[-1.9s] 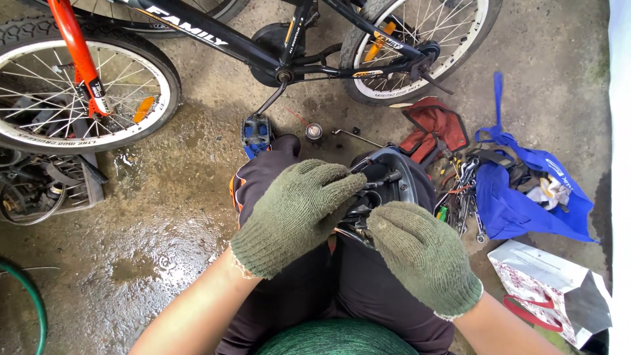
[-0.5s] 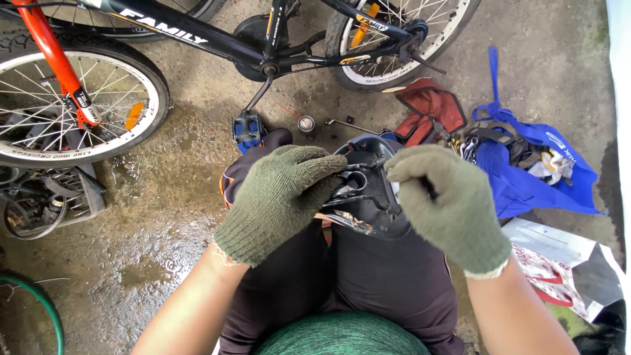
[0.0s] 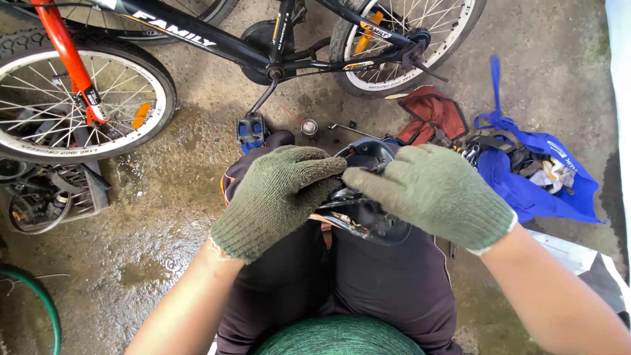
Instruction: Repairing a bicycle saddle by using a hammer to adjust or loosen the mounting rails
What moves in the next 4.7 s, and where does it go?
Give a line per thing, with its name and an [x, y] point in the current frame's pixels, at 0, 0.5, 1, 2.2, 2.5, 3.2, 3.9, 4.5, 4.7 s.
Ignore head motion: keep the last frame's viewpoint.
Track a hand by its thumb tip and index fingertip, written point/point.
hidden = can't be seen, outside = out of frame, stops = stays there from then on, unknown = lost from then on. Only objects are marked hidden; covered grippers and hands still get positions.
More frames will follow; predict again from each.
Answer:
left hand: [335, 188]/[342, 168] [329, 196]/[341, 170] [322, 192]/[340, 165] [328, 192]/[341, 167] [327, 197]/[343, 167] [328, 197]/[343, 168] [329, 200]/[344, 168] [323, 199]/[344, 173] [323, 196]/[344, 174]
right hand: [378, 185]/[352, 170] [383, 186]/[349, 177] [387, 187]/[358, 174] [390, 186]/[358, 175] [387, 181]/[374, 162] [365, 174]/[357, 158] [379, 194]/[355, 186] stops

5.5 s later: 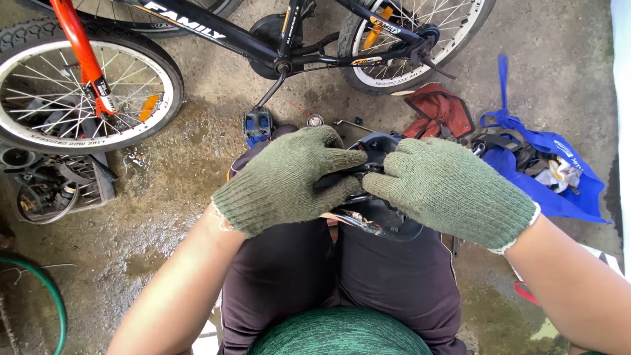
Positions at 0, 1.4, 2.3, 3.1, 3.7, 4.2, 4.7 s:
bicycle saddle: [373, 189] [376, 175] [366, 178] [372, 173] [372, 169] [369, 170] [365, 168]
left hand: [352, 187]/[361, 163] [351, 182]/[363, 152] [353, 176]/[362, 154] [352, 177]/[363, 150] [350, 180]/[360, 152] [353, 180]/[351, 163] [352, 173]/[347, 158]
right hand: [394, 191]/[365, 176] [421, 185]/[415, 143] [389, 187]/[375, 167] [385, 204]/[378, 174] [384, 208]/[369, 186] [382, 201]/[366, 183] [375, 211]/[363, 190]

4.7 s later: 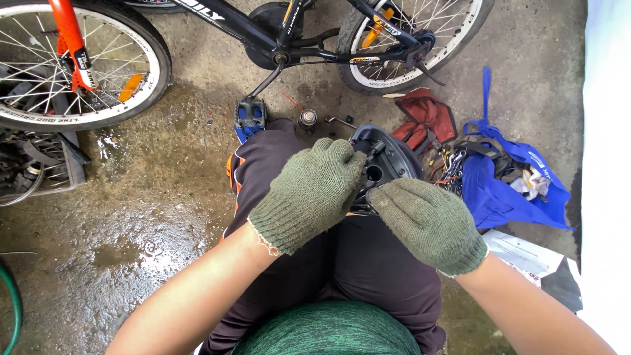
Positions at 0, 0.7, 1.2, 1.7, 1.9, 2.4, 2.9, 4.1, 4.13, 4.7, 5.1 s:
bicycle saddle: [375, 174] [373, 171] [374, 171] [369, 170] [368, 169] [375, 170] [371, 171] [369, 168] [368, 168] [362, 171] [361, 171]
left hand: [362, 178]/[357, 162] [354, 179]/[349, 169] [355, 182]/[355, 162] [350, 184]/[347, 165] [353, 179]/[350, 158] [362, 178]/[359, 165] [360, 177]/[358, 162] [362, 188]/[352, 157] [364, 193]/[352, 157] [353, 182]/[348, 157] [354, 181]/[346, 161]
right hand: [382, 217]/[373, 196] [381, 215]/[370, 191] [377, 209]/[362, 186] [384, 206]/[361, 184] [387, 203]/[364, 184] [386, 207]/[368, 187] [389, 208]/[375, 191] [401, 216]/[377, 193] [402, 216]/[376, 192] [400, 206]/[367, 188] [388, 205]/[365, 185]

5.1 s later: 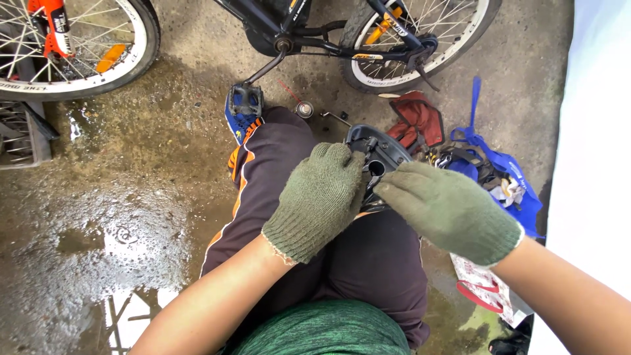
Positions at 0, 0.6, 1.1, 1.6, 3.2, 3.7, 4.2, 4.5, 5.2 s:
bicycle saddle: [375, 169] [381, 168] [378, 165] [386, 167] hidden [364, 152] [363, 166] [359, 168] [373, 188]
ball-peen hammer: [414, 147] [414, 147] [414, 147] [414, 147] [405, 150] [460, 174] [471, 97] [447, 102] [460, 204]
left hand: [365, 178]/[360, 156] [365, 203]/[381, 157] [388, 208]/[391, 174] [383, 211]/[387, 192] unknown
right hand: [400, 206]/[378, 184] [403, 210]/[377, 186] [398, 207]/[381, 188] [397, 202]/[391, 181] [385, 155]/[389, 164] [428, 181]/[426, 195] [417, 154]/[416, 131] [396, 172]/[404, 167] [393, 218]/[399, 221]

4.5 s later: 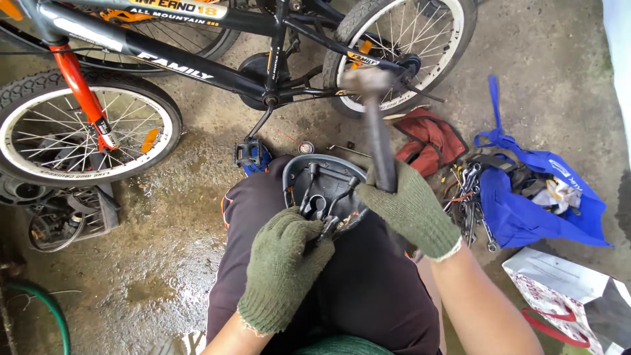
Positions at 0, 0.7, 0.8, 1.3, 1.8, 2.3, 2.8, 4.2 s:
bicycle saddle: [321, 199] [340, 215] [339, 216] [337, 217] [333, 217] [329, 211] stops
ball-peen hammer: [378, 128] [427, 214] [424, 224] [407, 202] [351, 195] [386, 182] [388, 186] [413, 272]
left hand: [330, 244]/[320, 231] [332, 265]/[329, 252] [329, 268]/[325, 252] [327, 265]/[324, 249] [332, 263]/[324, 252] [327, 260]/[325, 237] [335, 260]/[328, 242] [333, 251]/[324, 235]
right hand: [362, 195]/[370, 189] [375, 238]/[382, 240] [373, 244]/[381, 247] [374, 257]/[388, 247] [339, 257]/[361, 238] [345, 247]/[360, 241] [357, 247]/[358, 237] [405, 327]/[413, 286]

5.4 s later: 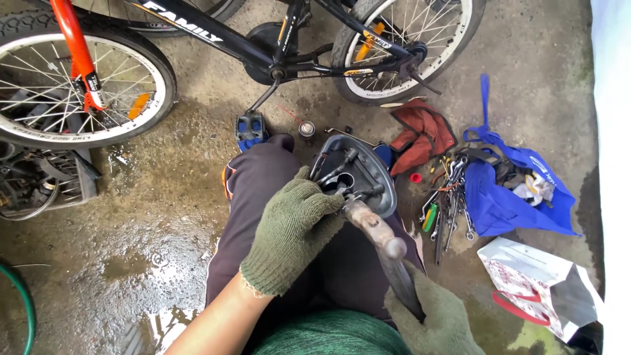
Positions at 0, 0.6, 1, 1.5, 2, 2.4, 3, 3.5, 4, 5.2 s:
bicycle saddle: [348, 181] [348, 181] [349, 180] [345, 179] [344, 176] [345, 176] [342, 174] [341, 170] [342, 168] [333, 192]
ball-peen hammer: [394, 261] [403, 261] [410, 258] [410, 253] [395, 247] [396, 245] [398, 245] [418, 239] [431, 94] [396, 186]
left hand: [342, 220]/[341, 208] [342, 218]/[340, 208] [343, 222]/[343, 205] [344, 216]/[338, 204] [340, 211]/[338, 201] [345, 214]/[342, 201] [341, 215]/[340, 200] [334, 209]/[336, 194] [340, 206]/[337, 195] [331, 219]/[334, 197]
right hand: [394, 305]/[403, 269] [398, 303]/[409, 275] [402, 297]/[407, 273] [404, 298]/[420, 265] [393, 291]/[402, 255] [394, 291]/[401, 262] [396, 292]/[402, 258] [411, 287]/[428, 253] [401, 139]/[414, 116] [385, 202]/[388, 210]

